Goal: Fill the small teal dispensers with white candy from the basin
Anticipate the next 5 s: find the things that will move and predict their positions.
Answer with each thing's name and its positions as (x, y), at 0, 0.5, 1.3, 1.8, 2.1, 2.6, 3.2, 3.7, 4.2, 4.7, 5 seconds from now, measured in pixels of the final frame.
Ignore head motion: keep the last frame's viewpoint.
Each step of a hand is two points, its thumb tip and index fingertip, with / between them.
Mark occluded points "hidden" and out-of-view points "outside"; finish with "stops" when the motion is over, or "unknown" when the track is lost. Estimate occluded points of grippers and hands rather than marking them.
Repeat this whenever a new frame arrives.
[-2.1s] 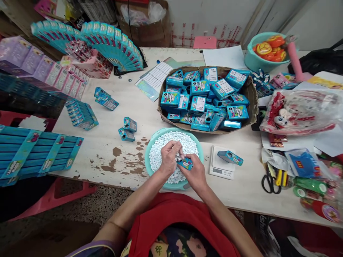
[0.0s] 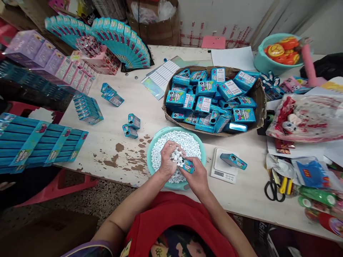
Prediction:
small teal candy dispenser: (187, 166) (188, 164) (188, 165) (191, 166) (191, 164) (200, 188) (223, 195) (233, 202) stops
left hand: (177, 146)/(178, 149) (179, 139)/(180, 146) (182, 140)/(181, 144) (190, 142)/(189, 146) (190, 147)/(187, 148) (183, 153)/(184, 151) (207, 154)/(205, 155) (234, 157)/(237, 158) (229, 146)/(227, 143) (216, 161)/(213, 162) (232, 160)/(229, 160)
right hand: (183, 167)/(185, 161) (183, 163)/(186, 157) (183, 163)/(186, 157) (185, 165)/(189, 159) (186, 165)/(191, 158) (199, 192)/(205, 181) (227, 198)/(231, 193) (238, 204)/(241, 200) (237, 202)/(240, 199) (236, 203)/(238, 199) (234, 203)/(238, 200)

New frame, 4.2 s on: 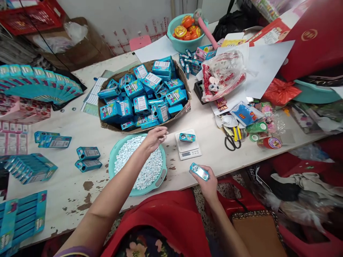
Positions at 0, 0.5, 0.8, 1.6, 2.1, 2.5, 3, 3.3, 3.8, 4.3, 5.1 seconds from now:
small teal candy dispenser: (199, 172) (200, 173) (199, 173) (190, 141) (190, 140) (190, 140) (190, 140) (186, 142) (147, 161) (162, 153) (183, 140)
small teal candy dispenser: (188, 137) (188, 137) (187, 137) (88, 180) stops
small teal candy dispenser: (150, 124) (150, 124) (150, 124) (150, 124) (150, 124) (150, 124) (150, 124) (150, 124) (150, 124) (150, 124) (144, 138)
left hand: (166, 131)/(165, 129) (165, 149)/(165, 151) (182, 140)/(181, 141) (90, 182)/(84, 186) (136, 158)/(141, 157) (137, 158)/(140, 158) (140, 161)/(140, 159) (133, 156)/(135, 161) (123, 156)/(127, 152) (129, 147)/(130, 143) (142, 147)/(141, 137)
right hand: (195, 173)/(199, 168) (195, 173)/(199, 168) (194, 174)/(199, 169) (184, 142)/(191, 135) (205, 158)/(208, 155) (201, 161)/(203, 159) (191, 149)/(200, 140) (179, 145)/(184, 138) (141, 165)/(140, 157) (157, 157)/(160, 148) (175, 158)/(178, 149)

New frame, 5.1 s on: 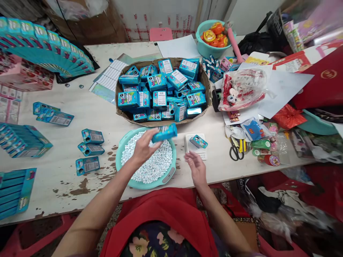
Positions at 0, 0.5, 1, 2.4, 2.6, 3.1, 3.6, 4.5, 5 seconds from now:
small teal candy dispenser: (198, 142) (198, 142) (198, 142) (108, 144) (99, 144) (100, 147) stops
small teal candy dispenser: (165, 133) (170, 173) (178, 169) (200, 168) (196, 162) (188, 168) (177, 190) (172, 188) (161, 171)
left hand: (161, 142)/(161, 132) (154, 152)/(152, 144) (150, 151)/(150, 151) (112, 148)/(102, 140) (98, 148)/(92, 144) (143, 152)/(139, 145) (153, 148)/(147, 144) (155, 151)/(155, 151) unknown
right hand: (192, 158)/(194, 150) (167, 181)/(169, 171) (174, 172)/(178, 164) (196, 169)/(202, 163) (192, 163)/(199, 159) (187, 167)/(191, 162) (176, 183)/(175, 177) (169, 184)/(172, 179) (156, 176)/(164, 167)

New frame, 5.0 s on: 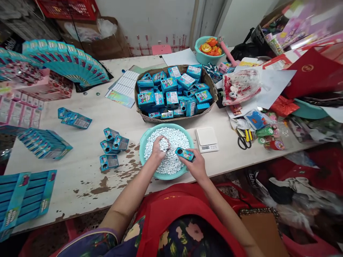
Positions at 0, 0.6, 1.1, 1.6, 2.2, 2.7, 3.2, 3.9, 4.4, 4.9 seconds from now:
small teal candy dispenser: (184, 154) (178, 150) (179, 150) (178, 151) (180, 149) (182, 143) (189, 150) (183, 154) (177, 152) (181, 149)
right hand: (182, 158)/(186, 151) (176, 153)/(178, 147) (176, 150)/(178, 144) (176, 152)/(178, 146) (177, 151)/(178, 144) (179, 145)/(181, 138) (187, 154)/(191, 146) (179, 157)/(183, 149) (173, 154)/(176, 146) (177, 152)/(179, 144)

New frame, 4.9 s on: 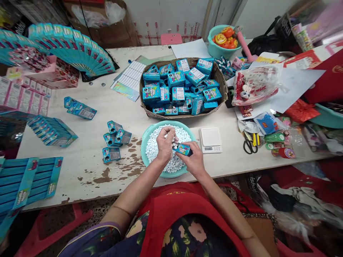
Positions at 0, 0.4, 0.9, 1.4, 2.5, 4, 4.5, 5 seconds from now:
small teal candy dispenser: (183, 149) (181, 149) (179, 147) (181, 148) (216, 135) stops
small teal candy dispenser: hidden hidden hidden hidden (164, 114) (213, 167) (220, 167) (226, 170)
left hand: (174, 129)/(174, 132) (173, 126)/(173, 131) (176, 127)/(175, 131) (164, 123)/(165, 127) (169, 121)/(165, 114) (164, 131)/(165, 133) (202, 132)/(198, 134) (216, 133)/(215, 130)
right hand: (178, 153)/(181, 145) (178, 152)/(181, 144) (176, 149)/(179, 141) (179, 150)/(182, 142) (214, 147)/(223, 139) (215, 169)/(215, 166) (223, 168)/(222, 165) (229, 171)/(228, 169)

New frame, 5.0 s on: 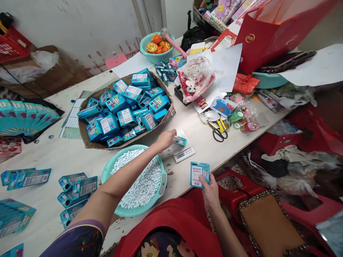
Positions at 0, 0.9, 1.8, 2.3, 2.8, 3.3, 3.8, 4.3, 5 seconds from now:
small teal candy dispenser: (180, 141) (180, 141) (180, 141) (155, 143) (74, 183) (58, 189) stops
small teal candy dispenser: (199, 175) (200, 176) (200, 175) (192, 174) (189, 174) (166, 181) (148, 182) (133, 188) (134, 187)
left hand: (177, 140)/(176, 137) (172, 136)/(171, 139) (166, 133)/(168, 137) (152, 148)/(151, 147) (82, 183)/(83, 183) (136, 167)/(136, 164) (132, 172)/(134, 175) (108, 179)/(112, 176) (105, 173)/(114, 180)
right hand: (201, 176)/(203, 172) (202, 177)/(204, 174) (201, 177)/(204, 172) (188, 176)/(195, 170) (184, 175)/(194, 169) (163, 181)/(172, 170) (141, 187)/(150, 175) (129, 193)/(129, 184) (129, 192)/(131, 183)

